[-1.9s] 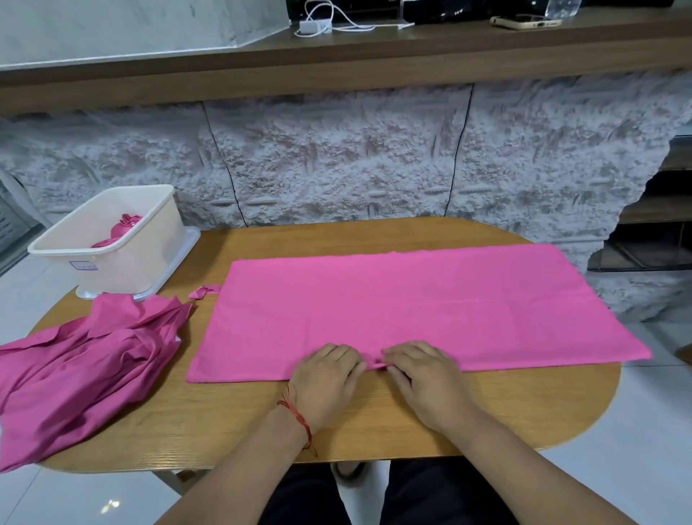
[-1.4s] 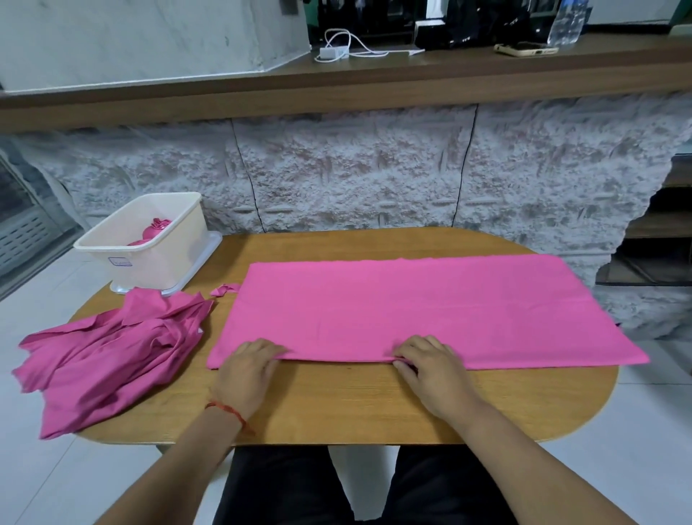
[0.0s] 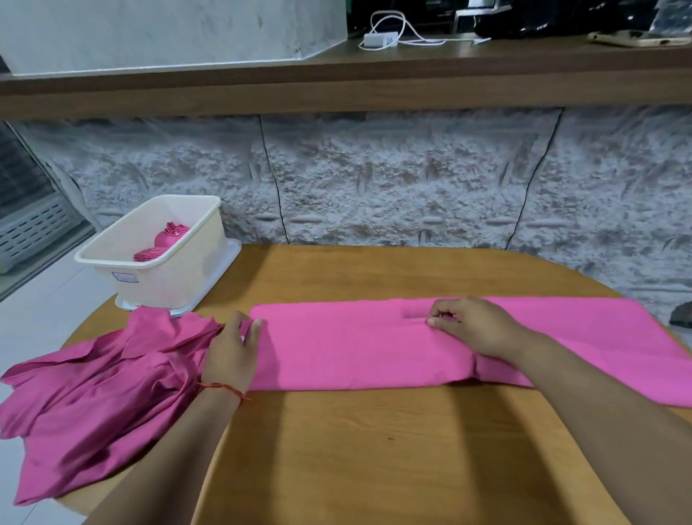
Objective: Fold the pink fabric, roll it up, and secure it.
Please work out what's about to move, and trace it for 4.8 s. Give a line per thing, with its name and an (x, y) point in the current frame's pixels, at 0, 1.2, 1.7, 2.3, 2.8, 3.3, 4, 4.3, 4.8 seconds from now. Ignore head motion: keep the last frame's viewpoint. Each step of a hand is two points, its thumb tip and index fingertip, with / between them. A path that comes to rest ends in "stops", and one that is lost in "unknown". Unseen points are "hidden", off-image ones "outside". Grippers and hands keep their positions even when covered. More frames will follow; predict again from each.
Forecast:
folded pink fabric with strap: (454, 344) (445, 353) (437, 342) (438, 339) (442, 346) (435, 350) (444, 351) (435, 350) (432, 347)
left hand: (258, 320)/(251, 331) (252, 337)/(248, 348) (241, 312)/(240, 319) (242, 323)/(243, 320) (242, 312)/(244, 300) (462, 321)/(469, 311) (473, 320)/(468, 324) (471, 312)/(455, 314) (477, 310)/(452, 311)
right hand: (429, 321)/(433, 328) (479, 367)/(496, 373) (441, 307)/(443, 317) (438, 309)/(449, 314) (463, 323)/(473, 325) (469, 327)/(474, 324) (622, 344)/(626, 345) (612, 327)/(620, 331) (615, 312)/(623, 318)

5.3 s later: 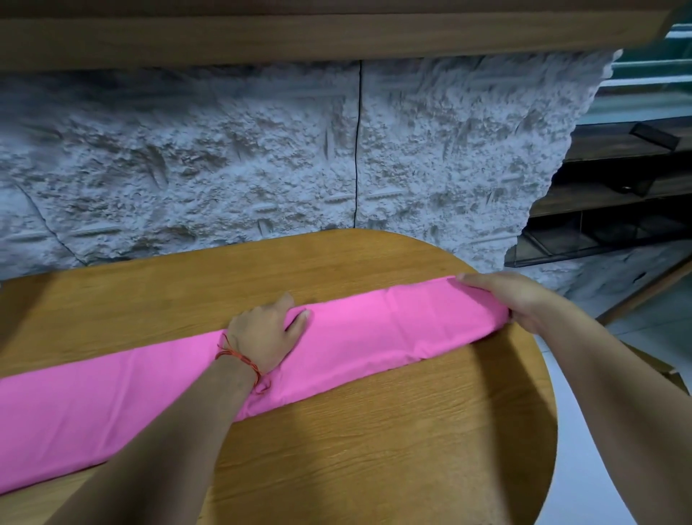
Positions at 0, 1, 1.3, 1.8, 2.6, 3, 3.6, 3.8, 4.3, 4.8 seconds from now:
folded pink fabric with strap: (270, 364) (266, 362) (264, 363) (260, 365) (254, 369) (260, 368) (252, 374) (252, 373) (261, 378) (267, 388)
left hand: (306, 309)/(287, 316) (306, 309)/(284, 316) (306, 310)/(284, 317) (273, 300)/(259, 298) (223, 383)/(196, 344) (56, 436)/(15, 401) (53, 433)/(14, 401) (52, 435)/(11, 402) (57, 478)/(7, 454) (67, 479)/(32, 436)
right hand: (455, 278)/(462, 286) (345, 340)/(333, 316) (398, 330)/(397, 289) (420, 312)/(427, 279) (374, 317)/(381, 282) (382, 314)/(391, 288) (285, 380)/(292, 338) (368, 351)/(387, 312) (382, 323)/(392, 305) (321, 389)/(339, 346)

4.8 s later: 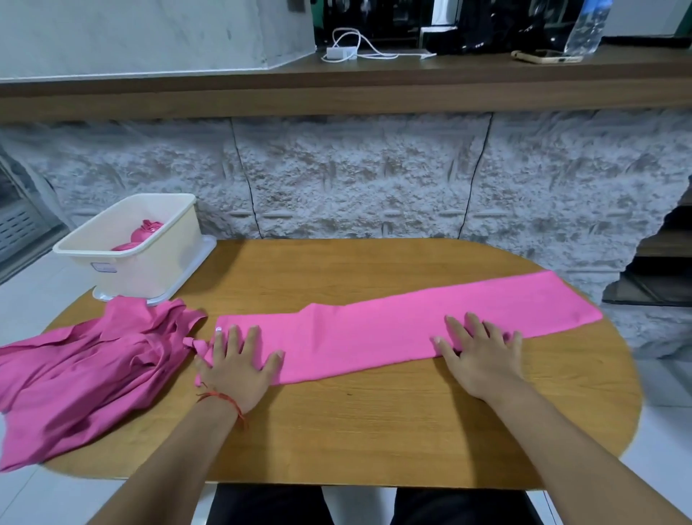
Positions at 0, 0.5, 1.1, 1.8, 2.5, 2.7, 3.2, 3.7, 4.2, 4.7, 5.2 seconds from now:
folded pink fabric with strap: (398, 328) (418, 308) (399, 307) (386, 304) (378, 307) (378, 308) (383, 308) (391, 312) stops
left hand: (279, 349)/(253, 325) (281, 282)/(272, 269) (505, 329)/(493, 303) (545, 332)/(538, 306) (546, 354)/(541, 322) (554, 360)/(546, 330) (636, 368)/(604, 373) (630, 378)/(604, 388) (606, 392)/(623, 395) (620, 454)/(609, 443) (587, 382)/(583, 339)
right hand: (439, 334)/(449, 315) (495, 342)/(500, 345) (536, 342)/(529, 330) (559, 319)/(558, 302) (588, 331)/(594, 326) (591, 339)/(595, 342) (582, 330)/(589, 332) (607, 348)/(593, 334) (603, 344)/(588, 338) (608, 354)/(589, 352) (590, 344)/(578, 348)

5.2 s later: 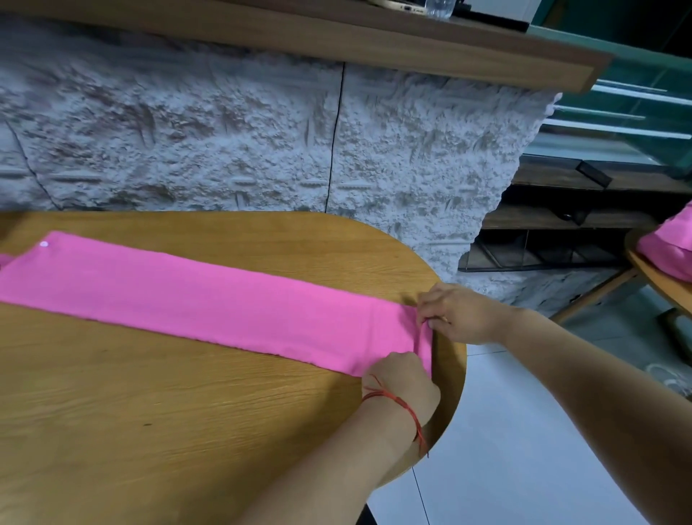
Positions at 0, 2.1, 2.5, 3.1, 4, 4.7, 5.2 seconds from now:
folded pink fabric with strap: (222, 305) (218, 306) (226, 310) (229, 311) (220, 317) (220, 336) (218, 347)
right hand: (430, 322)/(419, 327) (430, 334)/(403, 330) (417, 336)/(393, 340) (405, 332)/(400, 346) (408, 357)/(376, 354) (366, 372)/(351, 374) (334, 356)/(351, 366)

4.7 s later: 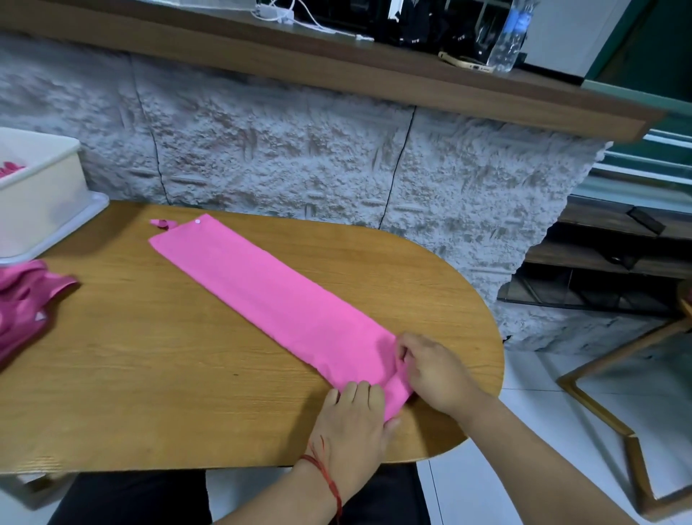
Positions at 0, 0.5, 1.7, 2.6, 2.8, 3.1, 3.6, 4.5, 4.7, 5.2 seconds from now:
folded pink fabric with strap: (297, 314) (298, 320) (279, 347) (247, 360) (248, 362) (247, 361) (248, 362) (251, 364) (251, 363) (254, 358)
left hand: (392, 439)/(372, 420) (379, 394)/(366, 399) (285, 469)/(268, 463) (205, 443)/(206, 450) (227, 475)/(215, 445) (235, 479)/(211, 454) (233, 472)/(210, 440) (214, 449)/(202, 424) (209, 440)/(203, 430) (162, 408)/(206, 413)
right hand: (413, 363)/(400, 362) (389, 343)/(402, 354) (346, 389)/(358, 423) (262, 448)/(282, 450) (272, 434)/(284, 448) (264, 454)/(278, 438) (256, 468)/(268, 445) (264, 443)/(279, 446) (274, 425)/(279, 444) (286, 408)/(289, 422)

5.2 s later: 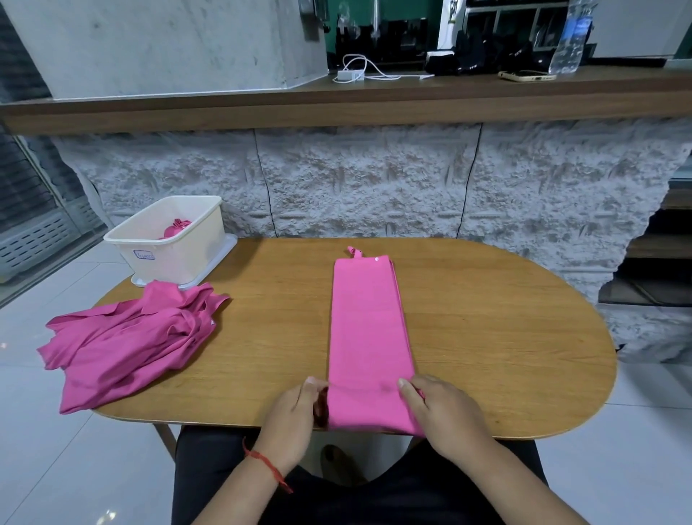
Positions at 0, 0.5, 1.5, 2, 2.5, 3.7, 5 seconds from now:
folded pink fabric with strap: (371, 342) (370, 342) (369, 332) (368, 326) (366, 330) (365, 329) (361, 334)
left hand: (310, 377)/(339, 385) (359, 415)/(355, 392) (348, 378)/(350, 378) (361, 367)/(360, 372) (352, 364)/(352, 383) (352, 355)/(349, 371) (360, 351)/(370, 340)
right hand: (402, 381)/(403, 398) (393, 378)/(401, 386) (368, 359)/(375, 373) (379, 380)/(378, 376) (368, 359)/(379, 378) (365, 349)/(373, 363) (367, 352)/(367, 353)

